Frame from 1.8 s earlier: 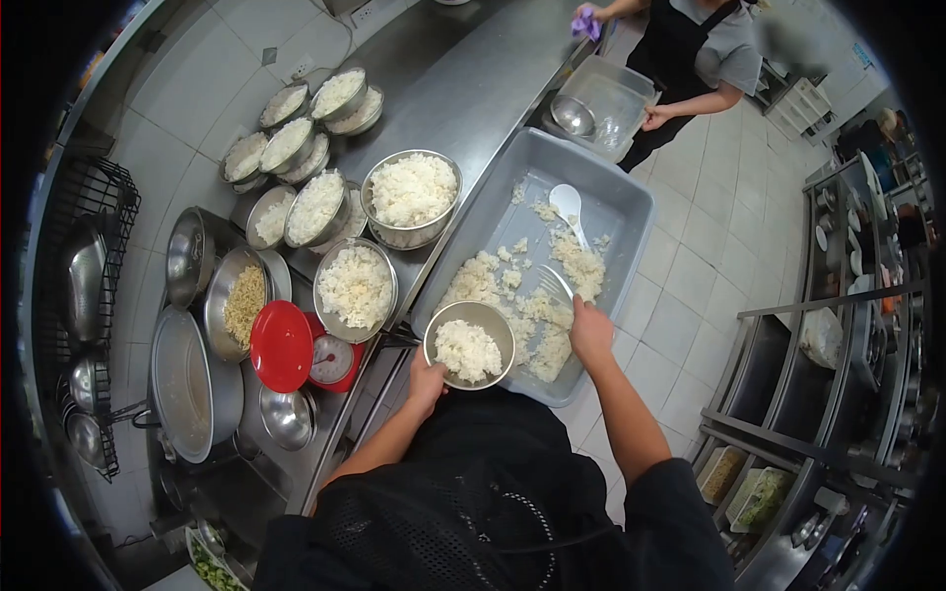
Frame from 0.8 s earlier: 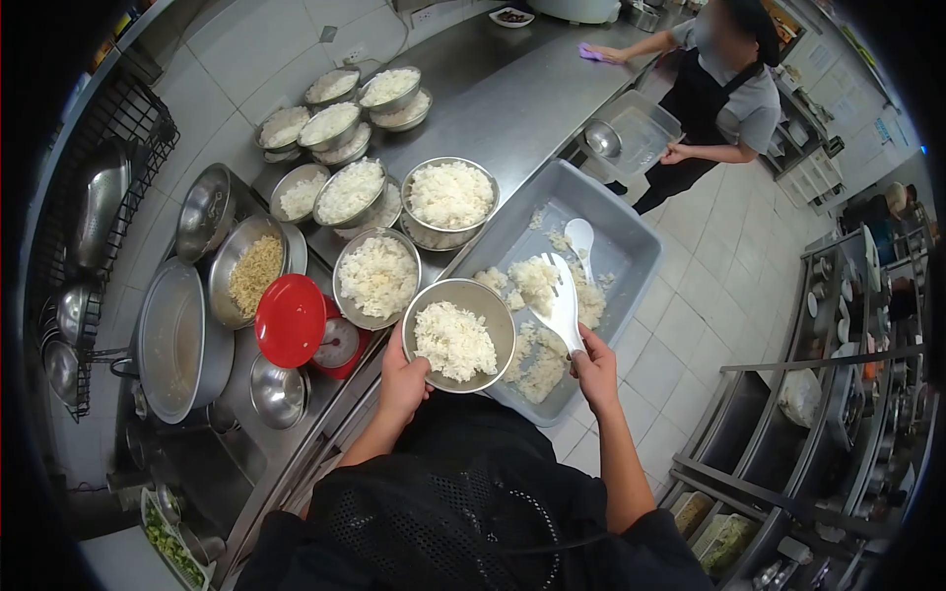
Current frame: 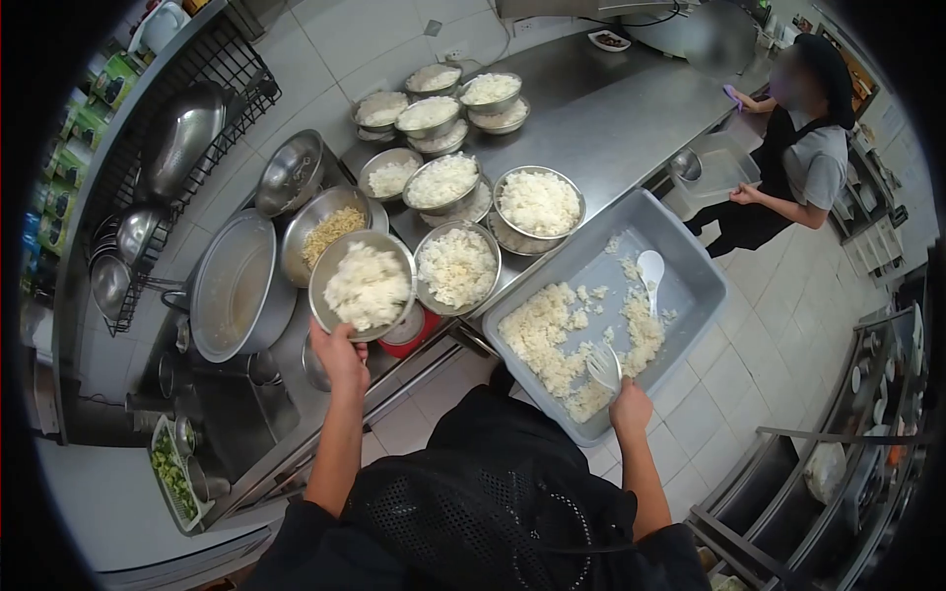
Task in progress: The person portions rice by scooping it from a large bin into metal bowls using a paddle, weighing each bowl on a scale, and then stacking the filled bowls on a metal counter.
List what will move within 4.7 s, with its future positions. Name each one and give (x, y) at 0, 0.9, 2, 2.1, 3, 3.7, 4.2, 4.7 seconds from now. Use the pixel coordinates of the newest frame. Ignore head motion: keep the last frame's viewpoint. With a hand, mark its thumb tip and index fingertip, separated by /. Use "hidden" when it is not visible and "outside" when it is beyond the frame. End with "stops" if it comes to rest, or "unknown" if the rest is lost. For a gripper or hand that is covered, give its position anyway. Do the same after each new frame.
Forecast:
small metal bowl: (364, 285) (348, 293) stops
white slotted rice paddle: (606, 368) (575, 381) (569, 319) (561, 321) (591, 327) (349, 235) (575, 322) (596, 355)
left hand: (352, 324)/(337, 300) (318, 319)/(314, 316) (310, 317)/(305, 316) (308, 319)/(302, 317) (294, 316)/(286, 307) (300, 316)/(299, 302) (287, 322)/(288, 311) (321, 307)/(318, 309)
right hand: (623, 396)/(627, 382) (593, 397)/(598, 395) (589, 335)/(590, 329) (577, 337)/(578, 331) (610, 354)/(610, 348) (400, 247)/(394, 230) (592, 361)/(588, 357) (600, 391)/(609, 374)

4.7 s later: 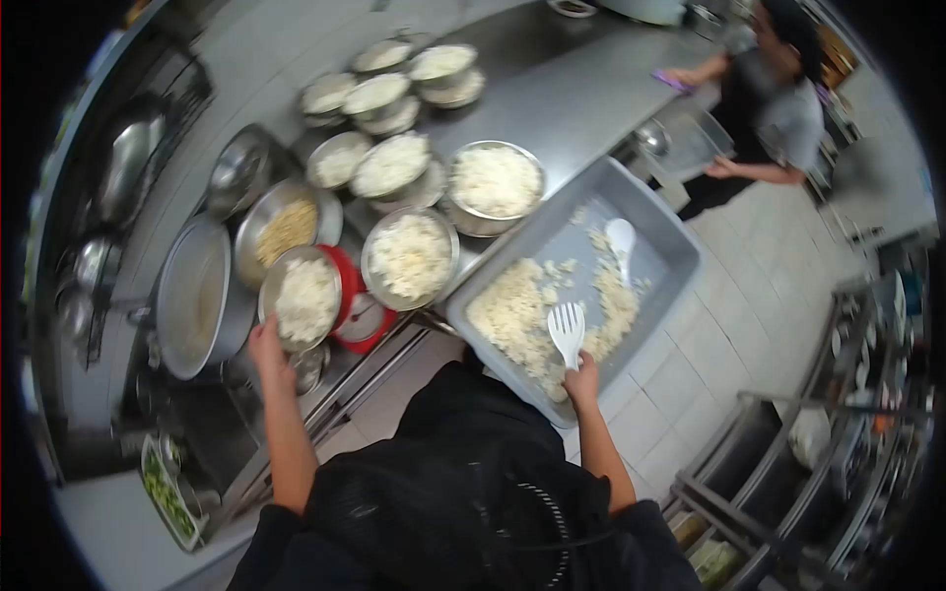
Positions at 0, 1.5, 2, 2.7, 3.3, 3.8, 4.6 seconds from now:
small metal bowl: (300, 298) (440, 308) (499, 303) (331, 153) stops
small metal bowl: (307, 366) (307, 366) (307, 366) (307, 366) (307, 366) (293, 356) (224, 342)
white slotted rice paddle: (568, 332) (591, 245) (635, 299) (575, 334) (587, 328) (552, 329) (529, 348)
left hand: (276, 313)/(274, 315) (389, 312)/(393, 302) (442, 304)/(438, 312) (303, 166)/(298, 173) (244, 298)/(239, 298) (269, 371)/(264, 379) (225, 384)/(220, 381)
right hand: (573, 370)/(581, 352) (610, 293)/(613, 270) (624, 356)/(634, 338) (568, 370)/(573, 362) (603, 358)/(604, 346) (579, 340)/(570, 329) (536, 361)/(525, 348)

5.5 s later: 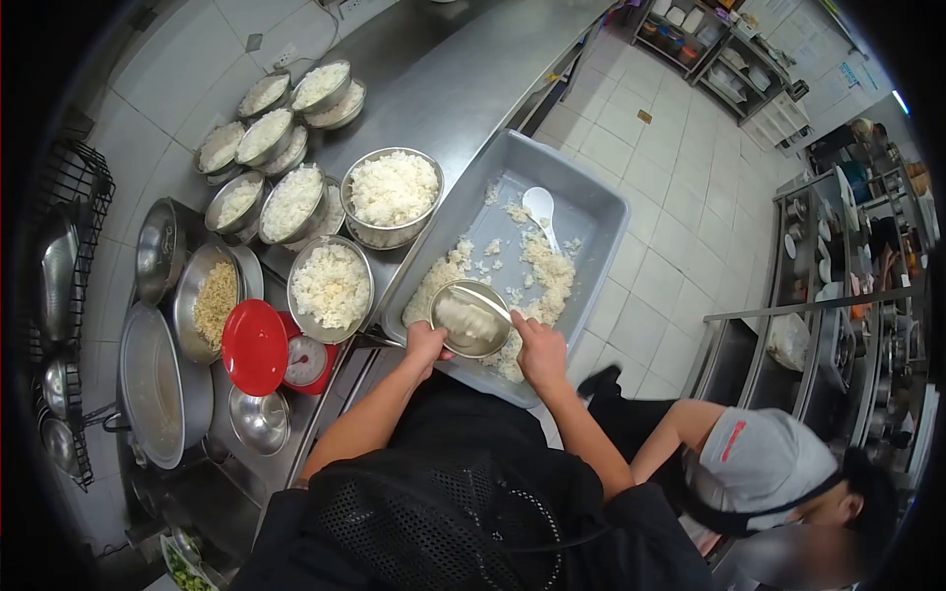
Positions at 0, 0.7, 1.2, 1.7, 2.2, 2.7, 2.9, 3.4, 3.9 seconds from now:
small metal bowl: (471, 319) (408, 351) (410, 350) (447, 325) (469, 339) (462, 339) (462, 337) (393, 329) (233, 365)
white slotted rice paddle: (482, 306) (492, 337) (466, 328) (506, 311) (506, 325) (503, 306) (506, 312) (543, 280) (522, 289)
left hand: (444, 332)/(444, 334) (389, 377)/(391, 373) (384, 381)/(385, 377) (424, 347)/(424, 346) (441, 354)/(440, 356) (435, 355)/(434, 356) (434, 353)/(435, 352) (366, 361)/(365, 344) (246, 396)/(244, 394)
right hand: (530, 338)/(519, 317) (523, 339)/(523, 336) (479, 340)/(476, 337) (518, 329)/(518, 320) (525, 344)/(524, 337) (528, 329)/(527, 322) (528, 336)/(523, 334) (559, 317)/(552, 313) (541, 321)/(536, 320)

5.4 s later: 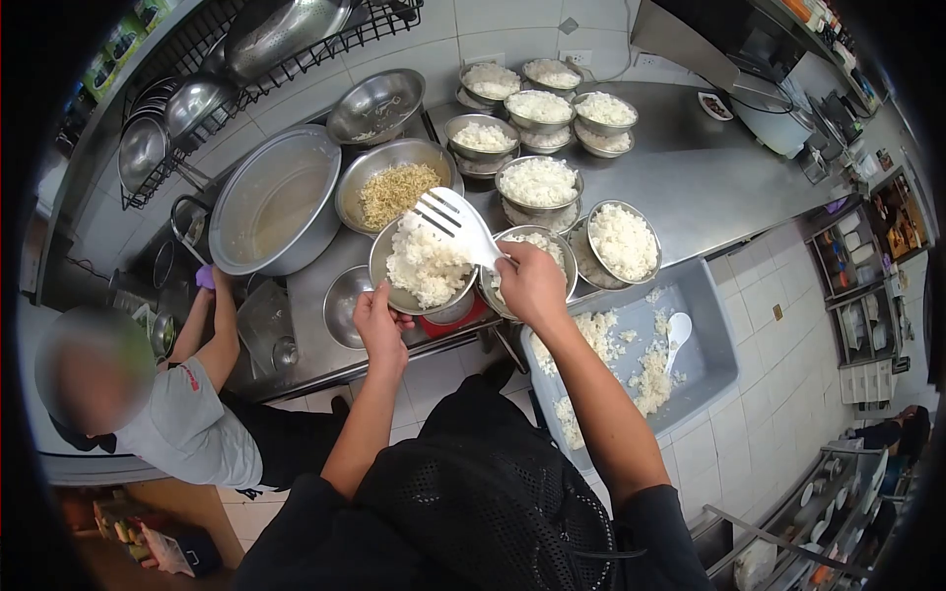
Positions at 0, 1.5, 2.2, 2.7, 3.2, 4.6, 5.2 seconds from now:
small metal bowl: (423, 264) (423, 266) (438, 167) (478, 121) (485, 130) stops
small metal bowl: (350, 307) (350, 307) (350, 307) (350, 307) (350, 307) (346, 320) (567, 377)
white slotted rice paddle: (461, 228) (429, 220) (663, 351) (665, 399) (664, 387) (659, 401) (688, 339)
left hand: (381, 281)/(386, 297) (366, 273)/(376, 283) (397, 183)/(397, 176) (449, 125)/(451, 122) (453, 128)/(443, 138) (314, 335)/(311, 334) (539, 365)/(534, 367)
right hand: (505, 260)/(503, 245) (502, 260)/(486, 237) (645, 398)/(653, 389) (633, 435)/(641, 430) (640, 427)/(648, 421) (664, 405)/(663, 406) (688, 355)/(692, 350)

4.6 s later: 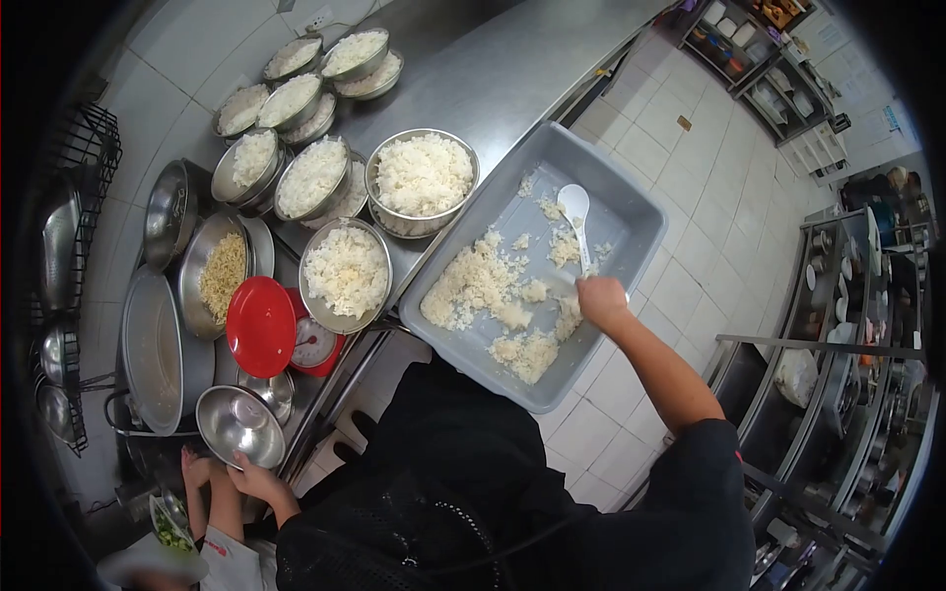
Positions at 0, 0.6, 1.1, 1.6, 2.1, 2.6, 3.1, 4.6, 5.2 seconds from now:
small metal bowl: (239, 427) (458, 339) (450, 330) (450, 328) (453, 327) (453, 327) (453, 328) (454, 327) (452, 314)
white slotted rice paddle: (579, 298) (578, 214) (535, 188) (538, 184) (528, 210) (519, 277) (591, 209) (588, 254) (545, 324)
small white rice spoon: (575, 211) (575, 211) (575, 211) (575, 211) (575, 211) (575, 211) (575, 211) (578, 213) (532, 232)
left hand: (235, 450)/(235, 448) (426, 343)/(423, 348) (423, 340)/(425, 334) (424, 338)/(427, 331) (424, 339)/(428, 333) (425, 337)/(428, 332) (425, 339)/(427, 333) (426, 338)/(430, 329) (428, 332)/(432, 325)
right hand: (587, 300)/(588, 301) (587, 231)/(589, 223) (554, 216)/(554, 209) (548, 215)/(554, 206) (542, 240)/(542, 236) (528, 311)/(531, 307) (590, 233)/(595, 230) (578, 272)/(579, 273) (534, 354)/(535, 354)

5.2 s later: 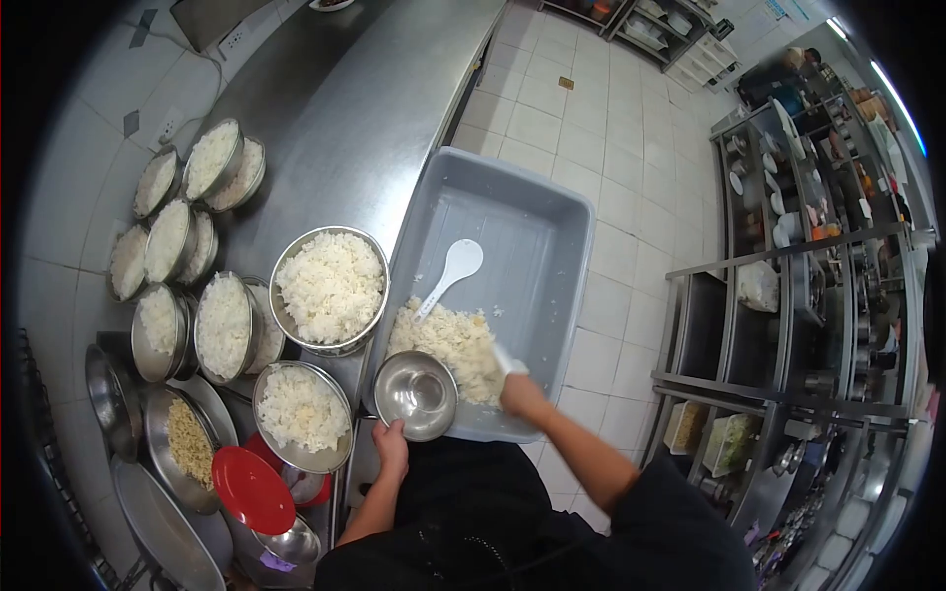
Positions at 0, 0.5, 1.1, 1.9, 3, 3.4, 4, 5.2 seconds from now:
small metal bowl: (415, 396) (422, 394) (415, 397) (435, 378) (386, 473) (389, 478) (430, 404) (409, 391)
white slotted rice paddle: (506, 362) (477, 347) (478, 366) (488, 410) (504, 414) (509, 395) (504, 362) (464, 391)
left hand: (401, 420)/(400, 410) (408, 420)/(408, 411) (405, 419)/(408, 417) (423, 408)/(418, 402) (382, 480)/(378, 482) (389, 502)/(387, 504) (410, 426)/(410, 428) (403, 420)/(402, 412)
right hand: (507, 396)/(507, 393) (484, 385)/(487, 382) (505, 365)/(496, 360) (502, 414)/(488, 401) (520, 425)/(504, 415) (524, 414)/(512, 397) (550, 398)/(539, 371) (474, 395)/(468, 389)

